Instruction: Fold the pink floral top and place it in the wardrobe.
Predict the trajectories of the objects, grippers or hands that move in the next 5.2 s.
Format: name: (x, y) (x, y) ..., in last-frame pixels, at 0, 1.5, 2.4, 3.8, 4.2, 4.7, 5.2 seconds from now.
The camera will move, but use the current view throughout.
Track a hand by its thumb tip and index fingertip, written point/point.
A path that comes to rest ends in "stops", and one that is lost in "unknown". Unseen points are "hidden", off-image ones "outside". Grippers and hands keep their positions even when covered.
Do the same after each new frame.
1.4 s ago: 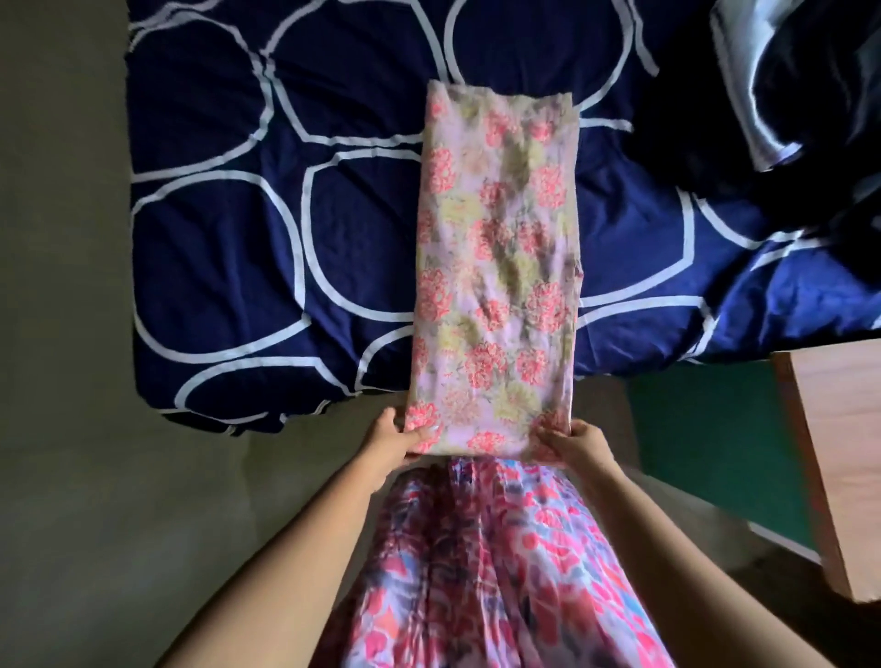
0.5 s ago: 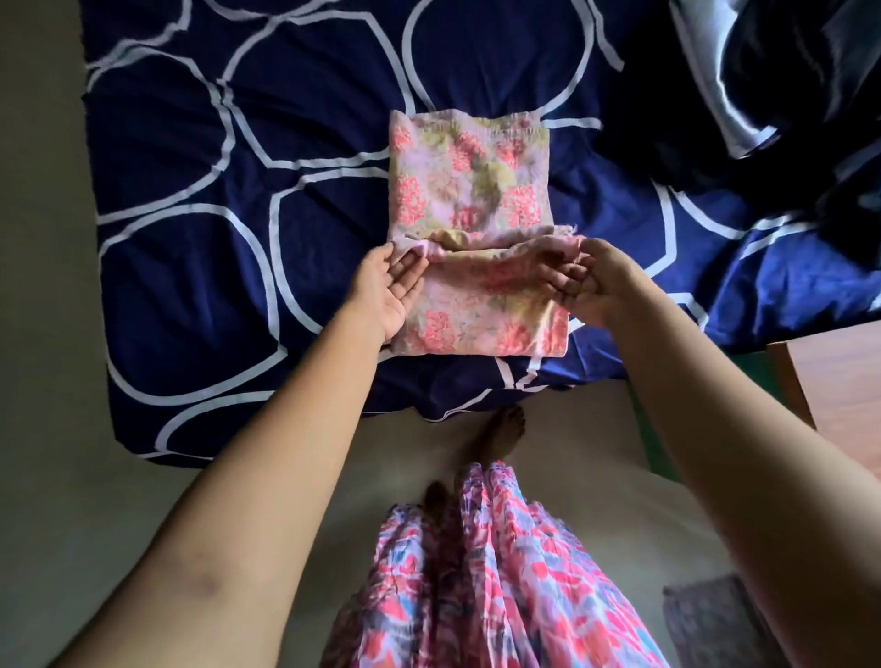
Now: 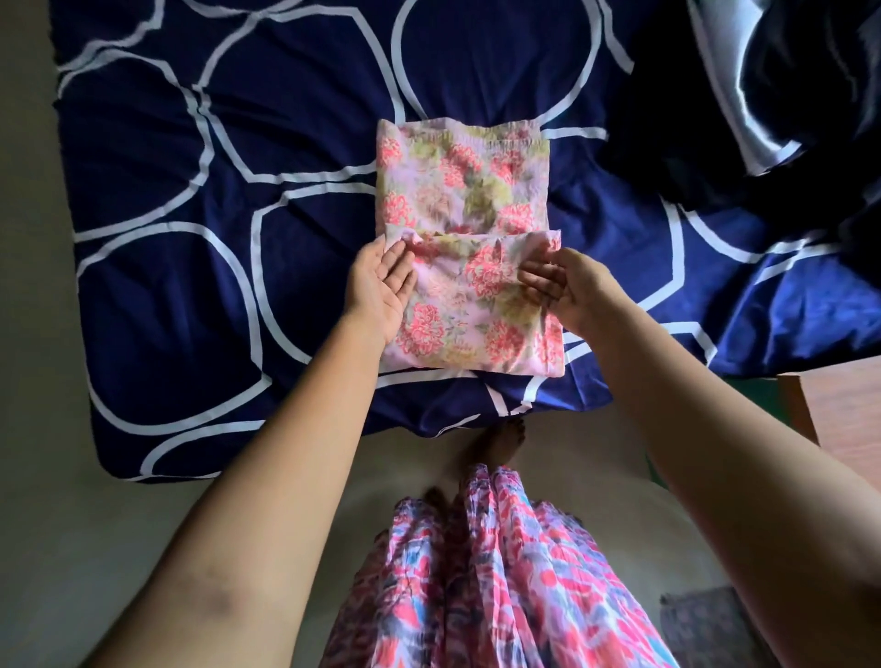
pink floral top: (468, 251) (466, 239) (467, 254) (462, 336) (468, 325) (456, 322) (456, 322)
left hand: (387, 245)/(403, 238) (451, 278)/(434, 233) (404, 361)/(414, 304) (381, 269)/(374, 258) (394, 261)/(373, 234) (440, 310)/(429, 273) (397, 307)/(385, 272)
right hand: (542, 262)/(527, 259) (496, 285)/(514, 238) (536, 371)/(522, 346) (547, 284)/(540, 288) (544, 283)/(556, 259) (487, 315)/(500, 277) (459, 305)/(477, 249)

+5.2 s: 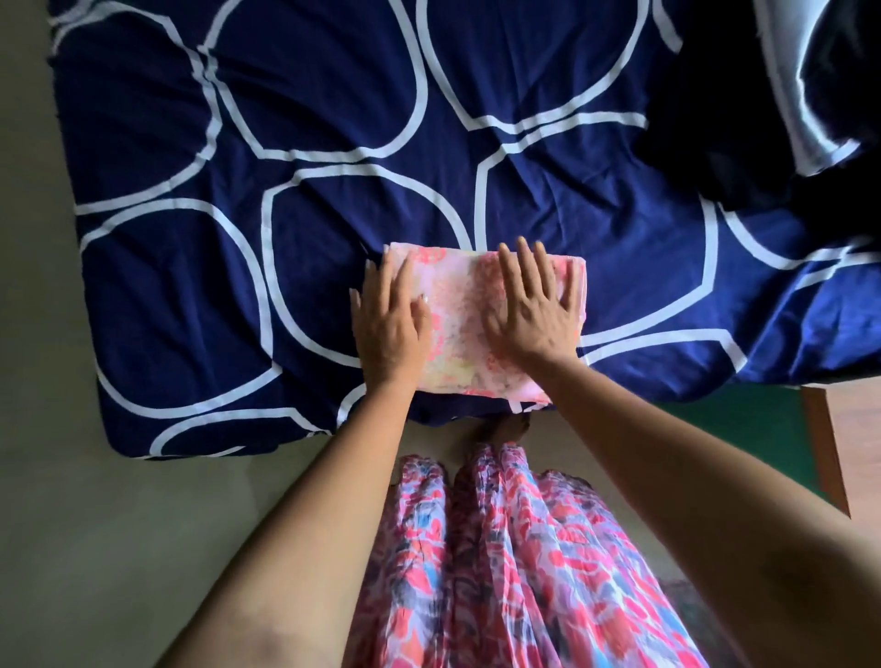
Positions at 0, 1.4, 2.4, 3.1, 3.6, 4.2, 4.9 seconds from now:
pink floral top: (468, 322) (512, 238) hidden hidden hidden hidden hidden
left hand: (413, 302)/(402, 264) (334, 259)/(327, 183) unknown
right hand: (478, 302)/(500, 243) (512, 242)/(502, 168) unknown

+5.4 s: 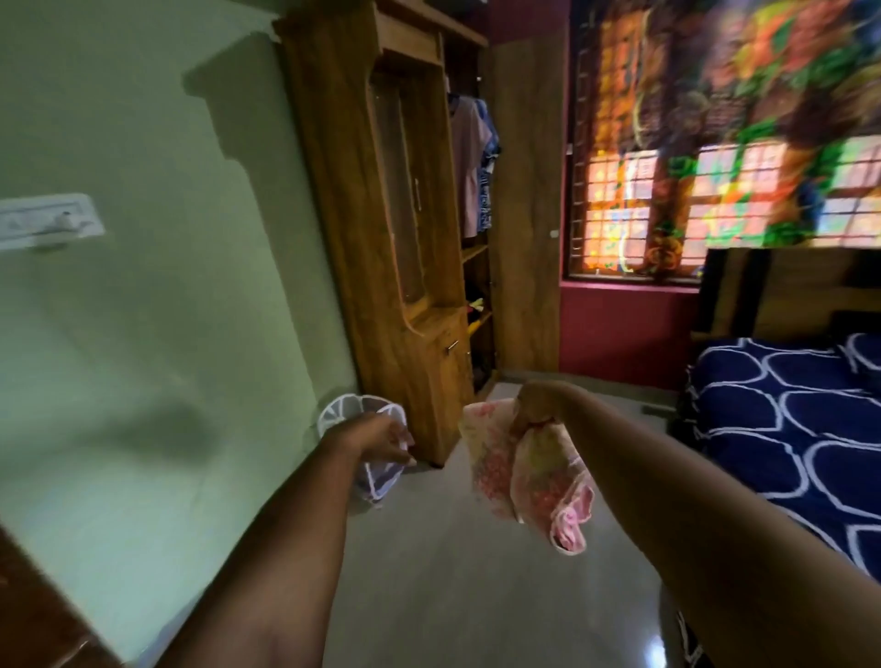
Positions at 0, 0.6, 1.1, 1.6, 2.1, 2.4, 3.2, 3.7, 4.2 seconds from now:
pink floral top: (526, 471) (636, 386) (722, 309) (714, 292) (691, 263) (676, 254) (585, 240) (520, 235) (475, 228)
left hand: (413, 454)/(407, 445) (554, 360)/(553, 354) (642, 300)/(643, 297) (643, 285)/(642, 284) (634, 264)/(633, 264) (622, 256)/(619, 256) (555, 246)/(552, 248) (500, 231)/(498, 237) (468, 216)/(456, 226)
right hand: (511, 428)/(515, 412) (619, 353)/(638, 343) (704, 286)/(720, 282) (696, 272)/(710, 271) (678, 249)/(689, 248) (663, 240)/(672, 239) (574, 232)/(575, 232) (513, 227)/(508, 229) (470, 220)/(464, 223)

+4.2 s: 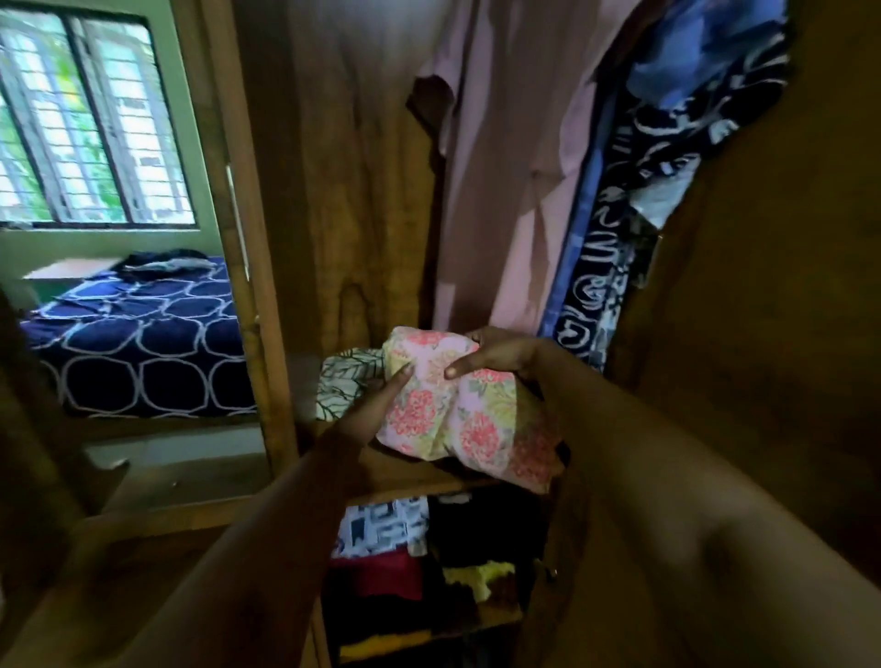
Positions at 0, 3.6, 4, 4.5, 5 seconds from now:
pink floral top: (461, 406) (390, 369) stops
left hand: (421, 358)/(416, 360) (372, 362)/(360, 376) (376, 410)/(355, 380) (402, 470)/(407, 430) (363, 590)/(386, 536)
right hand: (444, 373)/(441, 363) (409, 377)/(414, 364) (408, 405)/(416, 379) (428, 451)/(442, 421) (488, 570)/(483, 515)

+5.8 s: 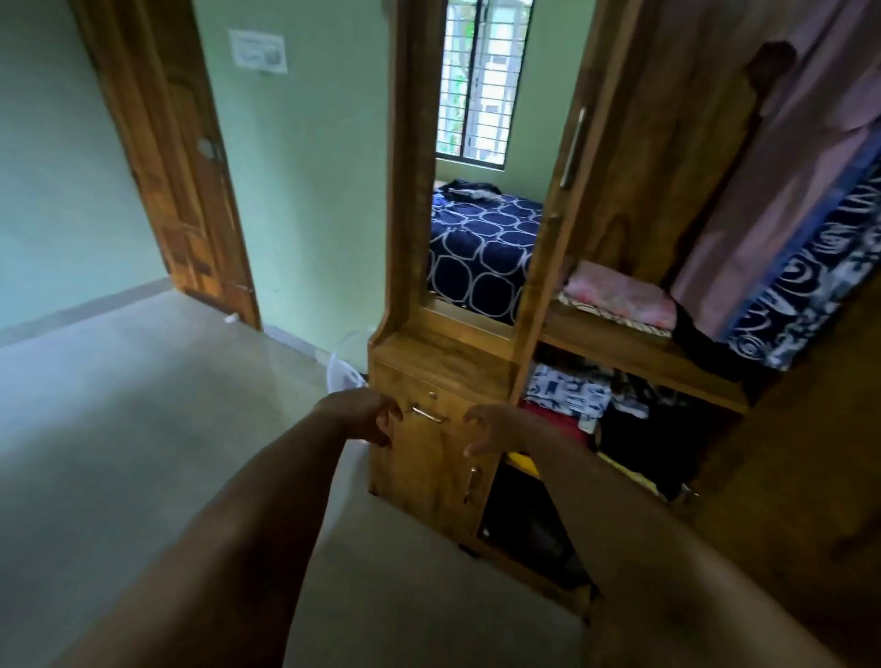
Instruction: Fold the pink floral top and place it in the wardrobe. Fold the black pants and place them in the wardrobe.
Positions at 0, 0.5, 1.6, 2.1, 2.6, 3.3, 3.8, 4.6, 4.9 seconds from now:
left hand: (379, 448)/(390, 420) (173, 430)/(182, 401) outside outside outside outside outside outside outside
right hand: (462, 452)/(460, 418) (256, 416)/(266, 393) outside outside outside outside outside outside outside

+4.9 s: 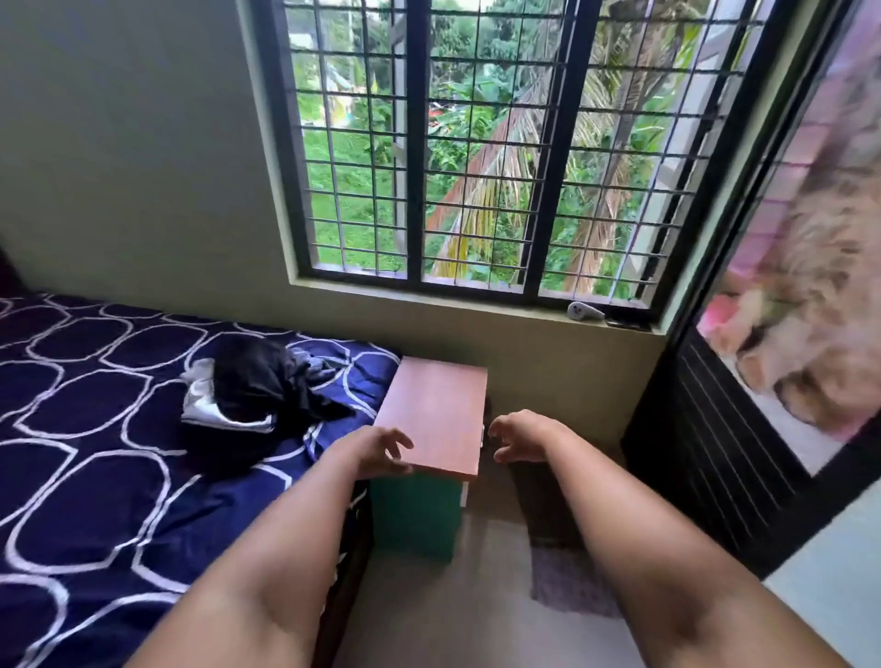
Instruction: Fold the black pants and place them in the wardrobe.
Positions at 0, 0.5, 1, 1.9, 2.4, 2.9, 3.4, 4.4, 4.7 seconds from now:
black pants: (262, 379) (262, 379) (262, 379) (262, 379) (257, 377) (265, 353) (235, 302) (265, 354) (293, 394)
left hand: (409, 471)/(409, 450) (301, 439)/(298, 427) (271, 390)/(265, 385) (253, 406)/(250, 388) (251, 394)/(251, 394) (200, 317)/(197, 315) (146, 228)/(140, 226) (184, 245)/(172, 251) (190, 252)/(177, 263)
right hand: (497, 451)/(495, 434) (371, 410)/(369, 401) (326, 371)/(321, 369) (304, 381)/(291, 379) (300, 383)/(296, 381) (288, 293)/(282, 292) (275, 212)/(270, 208) (324, 273)/(314, 257) (326, 321)/(309, 305)

